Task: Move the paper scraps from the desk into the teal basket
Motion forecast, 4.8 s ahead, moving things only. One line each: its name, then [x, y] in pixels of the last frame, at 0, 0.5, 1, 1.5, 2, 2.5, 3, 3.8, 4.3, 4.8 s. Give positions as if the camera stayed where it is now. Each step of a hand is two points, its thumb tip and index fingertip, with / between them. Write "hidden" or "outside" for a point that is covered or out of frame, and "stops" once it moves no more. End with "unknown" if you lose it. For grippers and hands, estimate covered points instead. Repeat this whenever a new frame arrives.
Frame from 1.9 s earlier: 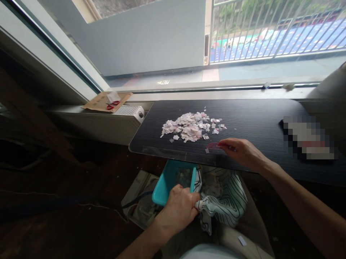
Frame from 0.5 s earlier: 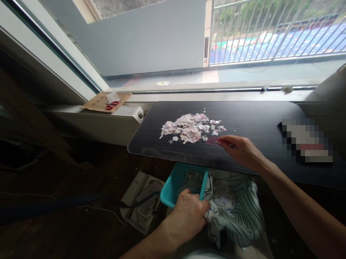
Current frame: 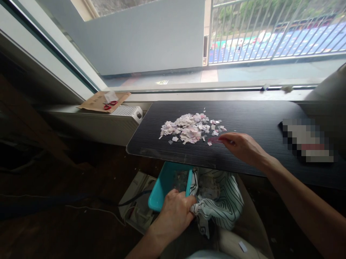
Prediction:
teal plastic basket: [171, 185] [171, 185] [172, 185] [172, 184] [175, 183] [176, 183] [179, 186] [176, 186] [177, 186] [181, 185]
pink transparent protractor: [217, 139] [219, 148] [220, 148] [220, 157] [222, 163] [224, 164] [225, 124] [194, 120] [208, 126] [217, 136]
white striped bag: [217, 199] [217, 199] [219, 200] [219, 199] [222, 200] [223, 200] [227, 202] [223, 197] [223, 196] [227, 201]
left hand: [193, 207]/[192, 210] [193, 207]/[192, 211] [194, 207]/[192, 212] [194, 207]/[193, 210] [198, 207]/[196, 209] [198, 206]/[196, 209] [200, 213]/[199, 215] [194, 219]/[195, 212] [195, 219]/[194, 213] [197, 216]/[199, 214]
right hand: [223, 140]/[218, 141] [227, 147]/[221, 148] [228, 147]/[222, 146] [229, 158]/[223, 157] [231, 162]/[225, 162] [235, 167]/[229, 166] [231, 127]/[228, 126] [199, 120]/[194, 120] [212, 128]/[207, 128] [223, 139]/[221, 138]

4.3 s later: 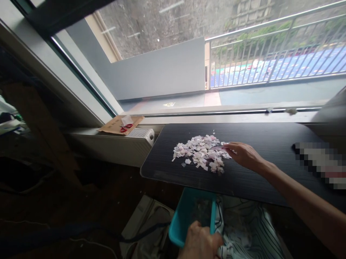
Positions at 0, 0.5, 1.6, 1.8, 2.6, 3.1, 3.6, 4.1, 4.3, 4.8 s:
teal plastic basket: [193, 214] [198, 214] [199, 214] [200, 213] [207, 213] stops
pink transparent protractor: [221, 148] [231, 158] [236, 171] [232, 172] [224, 174] [221, 180] [225, 180] [228, 174] [226, 174] [222, 178]
white striped bag: [248, 229] [253, 237] [259, 244] [261, 244] [272, 250] [273, 251] [274, 252] [272, 251] stops
left hand: outside/[215, 253] [221, 257]/[222, 254] [225, 253]/[225, 253] [227, 254]/[226, 251] outside/[232, 254] outside/[234, 253] outside/[233, 254] outside/[232, 254] stops
right hand: [226, 150]/[220, 149] [238, 161]/[235, 160] [244, 171]/[238, 167] [242, 174]/[235, 169] [236, 178]/[227, 174] [233, 182]/[225, 179] [237, 182]/[229, 180] [238, 178]/[231, 174] [237, 177]/[229, 174] [234, 180]/[226, 176]

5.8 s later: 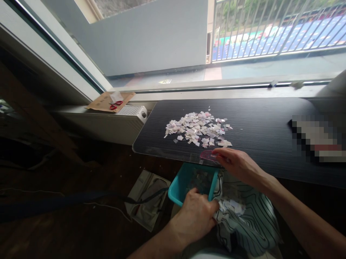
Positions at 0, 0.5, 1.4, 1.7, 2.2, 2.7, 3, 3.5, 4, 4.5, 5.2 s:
teal plastic basket: [193, 183] [192, 183] [186, 183] stops
pink transparent protractor: [208, 155] [206, 161] [221, 142] [217, 143] [234, 147] [239, 146] [240, 146] [237, 148] [234, 149] [238, 147] [237, 147]
white striped bag: [247, 210] [245, 212] [235, 203] [235, 204] stops
left hand: [213, 218]/[213, 213] [214, 217]/[213, 212] [207, 210]/[206, 209] [207, 210]/[207, 210] [208, 210]/[209, 210] stops
right hand: [219, 157]/[212, 154] [217, 161]/[209, 158] [228, 145]/[222, 140] [226, 145]/[220, 141] [243, 148]/[239, 144] stops

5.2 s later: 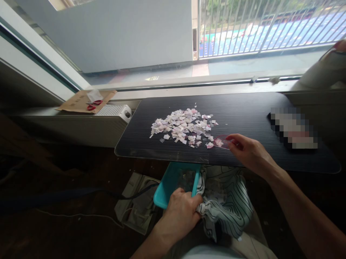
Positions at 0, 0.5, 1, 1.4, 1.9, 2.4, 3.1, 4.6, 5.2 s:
pink transparent protractor: [222, 142] [217, 145] [228, 140] [216, 143] [222, 146] [228, 156] [220, 144] [216, 145] [221, 147]
left hand: [199, 209]/[199, 208] [198, 209]/[199, 209] [200, 209]/[200, 209] [199, 210]/[200, 208] [200, 208]/[200, 208] [199, 206]/[199, 206] [201, 207]/[200, 207] [200, 204]/[199, 203] [201, 202]/[199, 201]
right hand: [230, 145]/[227, 140] [225, 147]/[221, 142] [233, 143]/[231, 138] [224, 146]/[221, 141] [230, 148]/[227, 143] [234, 156]/[231, 154] [227, 148]/[224, 143] [222, 146]/[220, 143] [226, 149]/[224, 145]

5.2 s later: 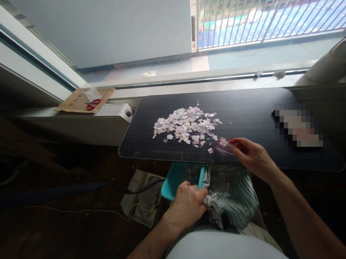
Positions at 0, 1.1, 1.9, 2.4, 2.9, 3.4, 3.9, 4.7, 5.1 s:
teal plastic basket: [183, 180] [184, 180] [184, 181] [185, 182] [184, 181] [183, 181] [184, 181] [187, 180] [205, 182]
pink transparent protractor: [225, 147] [220, 149] [228, 147] [227, 146] [227, 151] [228, 156] [234, 160] [225, 166] [237, 144]
white striped bag: [231, 196] [232, 196] [233, 198] [233, 197] [233, 197] [231, 196] [232, 196] [235, 201] [258, 211]
left hand: [206, 201]/[204, 200] [205, 202]/[205, 200] [207, 204]/[206, 202] [207, 204]/[206, 203] [207, 204]/[206, 202] [206, 202]/[205, 201] [206, 202]/[205, 201] [208, 204]/[208, 201] [225, 214]/[223, 210]
right hand: [231, 149]/[228, 145] [227, 150]/[225, 146] [233, 149]/[231, 145] [234, 149]/[232, 144] [234, 154]/[230, 150] [239, 157]/[235, 154] [240, 160]/[237, 158] [236, 169]/[233, 169] [245, 148]/[241, 143]

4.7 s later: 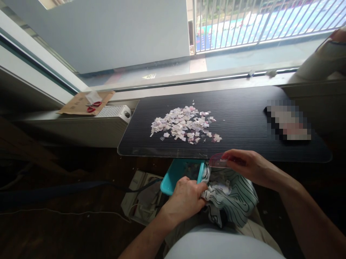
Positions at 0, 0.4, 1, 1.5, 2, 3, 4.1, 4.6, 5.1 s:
teal plastic basket: [183, 176] [200, 177] [202, 177] [201, 176] [201, 175] [199, 176] [202, 175] [196, 175] [180, 177]
pink transparent protractor: [218, 160] [229, 139] [224, 136] [217, 141] [209, 151] [227, 131] [220, 151] [229, 140] [228, 136]
white striped bag: [229, 194] [249, 202] [251, 201] [251, 200] [250, 200] [247, 197] [252, 199] [244, 196] [225, 191]
left hand: [203, 197]/[203, 195] [219, 207]/[217, 203] [221, 208]/[219, 203] [222, 207]/[219, 201] [222, 205]/[219, 199] [218, 203]/[216, 199] [223, 205]/[221, 199] [214, 201]/[213, 198] [199, 197]/[201, 196]
right hand: [228, 162]/[225, 163] [236, 142]/[234, 138] [230, 139]/[227, 135] [225, 143]/[221, 141] [219, 152]/[214, 150] [235, 133]/[233, 130] [230, 154]/[226, 152] [235, 144]/[232, 140] [237, 139]/[234, 136]

